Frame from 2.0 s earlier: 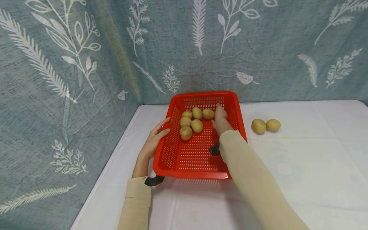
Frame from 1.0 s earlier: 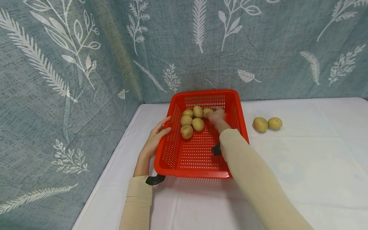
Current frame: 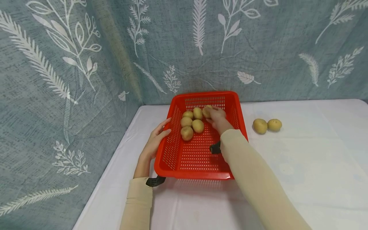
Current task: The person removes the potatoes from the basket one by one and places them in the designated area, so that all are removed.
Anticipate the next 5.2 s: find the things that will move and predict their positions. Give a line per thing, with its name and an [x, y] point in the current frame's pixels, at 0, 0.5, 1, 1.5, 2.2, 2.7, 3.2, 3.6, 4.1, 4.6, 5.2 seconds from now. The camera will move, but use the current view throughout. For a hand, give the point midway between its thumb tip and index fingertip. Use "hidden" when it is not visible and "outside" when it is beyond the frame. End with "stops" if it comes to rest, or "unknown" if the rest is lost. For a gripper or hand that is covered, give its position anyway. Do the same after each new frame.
yellow potato: [208, 111] [205, 108] [203, 104] [208, 96] [226, 79] [249, 78] [274, 84] [286, 92] [293, 108] [290, 120] [287, 122]
right hand: [201, 107] [199, 103] [198, 98] [202, 91] [219, 75] [240, 73] [263, 79] [273, 86] [280, 102] [278, 114] [274, 116]

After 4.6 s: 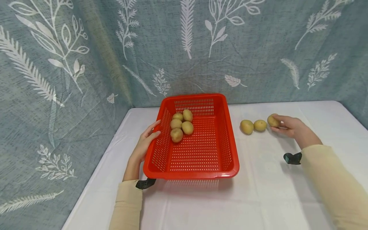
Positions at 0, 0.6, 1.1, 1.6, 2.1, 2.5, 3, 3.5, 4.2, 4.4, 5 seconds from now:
right hand: [263, 116] [260, 118] [263, 119] [263, 119] [266, 119] [267, 119] [264, 119] [270, 118] [277, 112] [280, 107] [274, 95]

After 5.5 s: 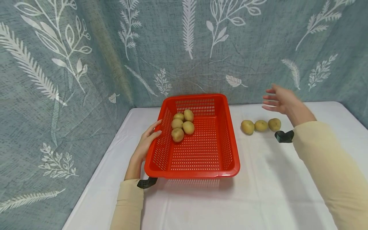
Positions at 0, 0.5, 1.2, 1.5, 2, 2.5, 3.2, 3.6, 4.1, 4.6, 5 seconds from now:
right hand: [259, 88] [242, 85] [215, 86] [205, 88] [192, 95] [184, 99] [187, 103] [190, 111] [184, 118] [183, 122] [181, 124]

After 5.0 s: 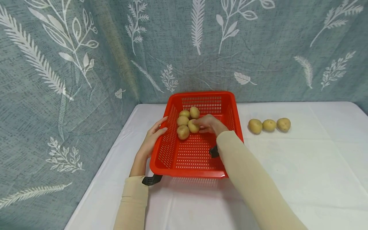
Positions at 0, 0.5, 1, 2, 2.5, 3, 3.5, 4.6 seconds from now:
large yellow potato: [194, 126] [193, 127] [193, 127] [197, 127] [199, 126] [205, 111] [217, 98] [281, 100]
right hand: [187, 121] [184, 123] [184, 124] [188, 123] [190, 122] [195, 107] [208, 95] [268, 96]

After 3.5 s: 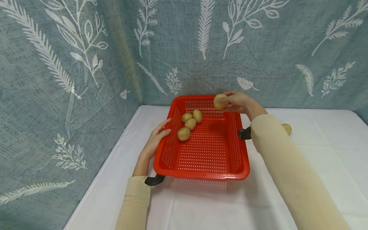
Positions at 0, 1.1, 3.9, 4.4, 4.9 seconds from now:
large yellow potato: [221, 102] [283, 105] hidden [303, 133] [303, 133]
right hand: [212, 98] [270, 101] unknown

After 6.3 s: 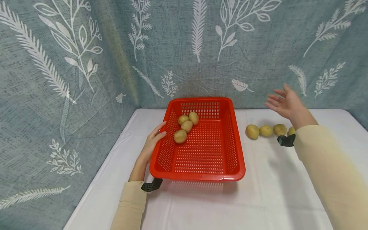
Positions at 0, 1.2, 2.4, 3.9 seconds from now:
right hand: [268, 87] [234, 85] [206, 93] [196, 109]

